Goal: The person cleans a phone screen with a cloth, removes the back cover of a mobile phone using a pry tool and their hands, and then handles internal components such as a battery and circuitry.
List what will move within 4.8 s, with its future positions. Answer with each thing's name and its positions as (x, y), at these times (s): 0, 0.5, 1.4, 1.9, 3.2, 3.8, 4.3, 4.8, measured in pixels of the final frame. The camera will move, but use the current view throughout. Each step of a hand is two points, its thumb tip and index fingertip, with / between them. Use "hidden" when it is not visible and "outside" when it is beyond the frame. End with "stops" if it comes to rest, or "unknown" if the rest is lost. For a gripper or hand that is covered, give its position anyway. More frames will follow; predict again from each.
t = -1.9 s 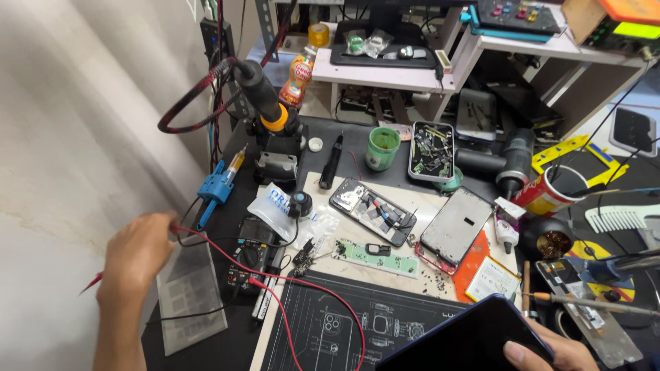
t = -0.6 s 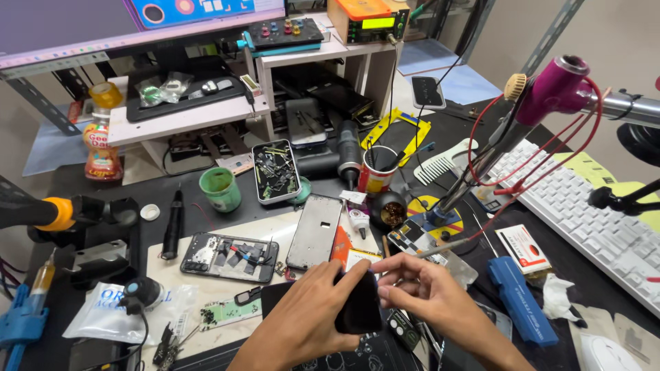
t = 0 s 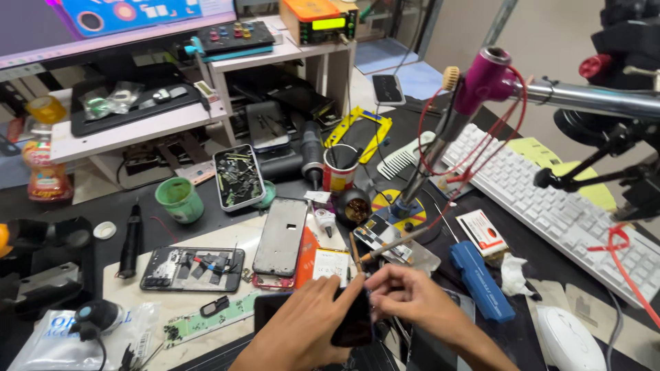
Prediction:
blue smartphone with black screen and open back: (315, 319) (305, 326) (304, 327) (301, 326) (297, 323) (276, 309) (309, 316) (320, 311)
left hand: (342, 356)/(355, 276) (332, 359)/(346, 277) (335, 360)/(346, 276) (338, 356)/(339, 270) (332, 359)/(337, 269) (310, 343)/(320, 251) (340, 352)/(346, 267) (327, 349)/(338, 270)
right hand: (375, 301)/(368, 291) (365, 309)/(360, 298) (362, 306)/(358, 295) (357, 297)/(349, 289) (360, 296)/(349, 291) (359, 317)/(357, 307) (359, 307)/(352, 297) (378, 303)/(360, 297)

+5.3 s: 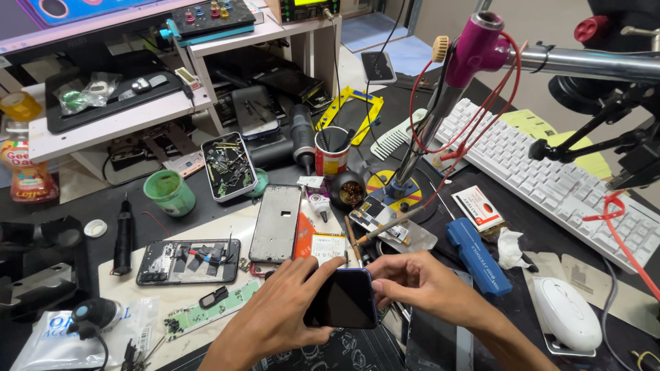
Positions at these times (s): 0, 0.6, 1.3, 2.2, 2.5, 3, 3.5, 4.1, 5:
blue smartphone with black screen and open back: (322, 298) (314, 293) (313, 297) (318, 312) (320, 313) (327, 320) (331, 325) (341, 332) (335, 275)
left hand: (325, 336)/(337, 261) (319, 327)/(335, 254) (320, 332)/(334, 258) (317, 347)/(345, 278) (321, 351)/(350, 281) (324, 362)/(356, 290) (327, 365)/(360, 298) (333, 343)/(365, 312) (331, 272)/(298, 230)
right hand: (375, 286)/(361, 282) (372, 282)/(357, 269) (370, 281)/(355, 271) (378, 299)/(369, 298) (384, 300)/(376, 301) (389, 309)/(383, 309) (396, 322)/(390, 319) (394, 329)/(395, 332) (369, 322)/(352, 289)

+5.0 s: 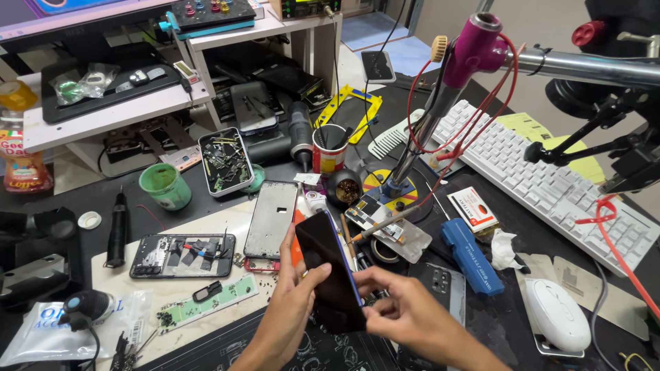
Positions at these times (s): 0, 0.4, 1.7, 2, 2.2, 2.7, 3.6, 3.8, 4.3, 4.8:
blue smartphone with black screen and open back: (330, 273) (327, 278) (345, 305) (346, 308) (346, 310) (334, 293) (312, 290) (317, 298) (318, 307) (319, 307)
left hand: (326, 271)/(294, 228) (328, 269)/(304, 230) (350, 293)/(325, 250) (353, 299)/(329, 251) (354, 303)/(330, 256) (357, 310)/(323, 245) (329, 323)/(329, 244) (340, 331)/(330, 256) (335, 343)/(336, 273) (334, 346)/(340, 272)
right hand: (363, 320)/(347, 287) (351, 310)/(347, 299) (365, 280)/(366, 288) (372, 272)/(360, 246) (372, 268)/(359, 248) (370, 265)/(357, 257) (368, 288)/(362, 284) (373, 295)/(353, 253) (368, 284)/(351, 271) (367, 280)/(354, 278)

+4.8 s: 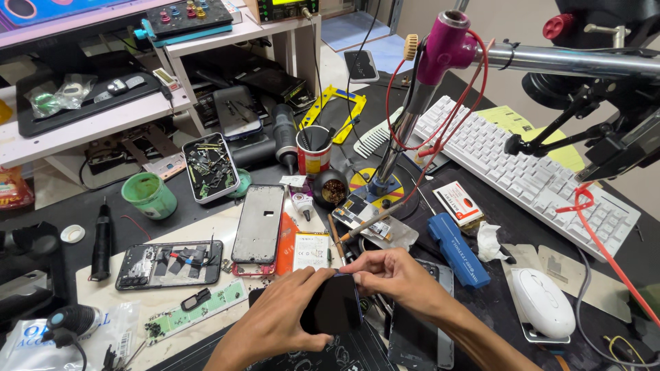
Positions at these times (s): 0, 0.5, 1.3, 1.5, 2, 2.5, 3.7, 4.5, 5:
blue smartphone with black screen and open back: (309, 307) (309, 317) (333, 313) (341, 310) (357, 280) (328, 274) (321, 287) (310, 293) (302, 270)
left hand: (326, 345)/(328, 271) (322, 356)/(341, 291) (330, 350)/(356, 301) (340, 348)/(368, 295) (341, 314)/(381, 253) (321, 281)/(295, 242) (310, 274)/(326, 260) (289, 267)/(324, 275) (308, 281)/(282, 242)
right hand: (355, 278)/(343, 276) (364, 298)/(357, 298) (387, 311)/(385, 310) (397, 309)/(389, 306) (405, 305)/(382, 283) (359, 315)/(351, 299) (354, 279)/(346, 258) (343, 298)/(334, 291) (336, 327)/(317, 283)

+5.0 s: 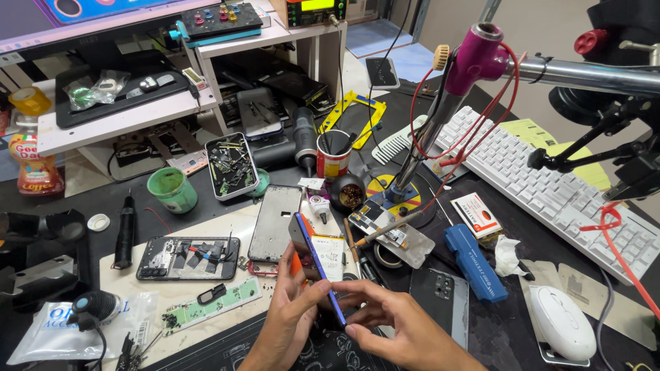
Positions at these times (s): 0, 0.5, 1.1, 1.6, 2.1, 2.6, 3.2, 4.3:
blue smartphone with black screen and open back: (318, 271) (315, 269) (340, 292) (342, 292) (343, 296) (343, 297) (348, 299) (356, 312)
left hand: (323, 283)/(298, 241) (332, 286)/(293, 234) (346, 297)/(320, 248) (352, 298)/(316, 248) (353, 299)/(320, 251) (352, 302)/(320, 252) (359, 305)/(330, 251) (373, 339)/(340, 259)
right hand: (350, 331)/(332, 286) (353, 328)/(342, 300) (361, 317)/(354, 270) (362, 297)/(358, 295) (362, 292)/(361, 300) (362, 286)/(359, 299) (373, 271)/(368, 276) (387, 261)/(376, 261)

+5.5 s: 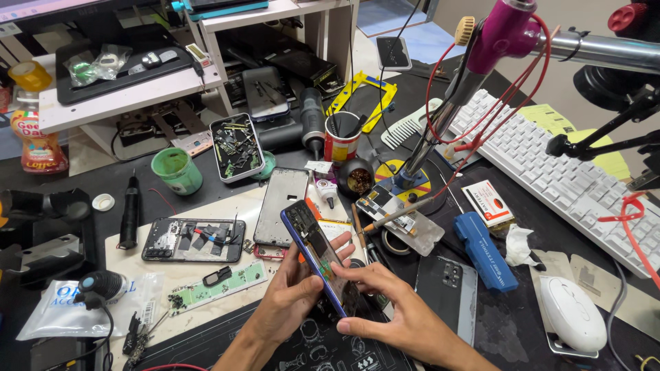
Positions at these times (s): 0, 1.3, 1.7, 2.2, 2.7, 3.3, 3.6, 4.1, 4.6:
blue smartphone with black screen and open back: (320, 263) (316, 261) (307, 259) (300, 243) (302, 245) (302, 247) (299, 247) (298, 248) (302, 251)
black precision screwdriver: (374, 257) (374, 257) (374, 257) (374, 257) (374, 257) (368, 265) (391, 265) (356, 285) (339, 309)
left hand: (321, 277)/(321, 226) (300, 266)/(326, 231) (282, 264)/(324, 226) (270, 238)/(320, 227) (296, 251)/(328, 234) (292, 255)/(330, 244) (291, 256)/(327, 245) (297, 254)/(327, 247) (306, 256)/(332, 254)
right hand: (341, 330)/(333, 272) (344, 348)/(333, 273) (346, 335)/(363, 310) (388, 262)/(377, 246) (381, 281)/(393, 272) (383, 282)/(388, 259) (401, 281)/(407, 265) (375, 299)/(372, 274) (347, 320)/(346, 299)

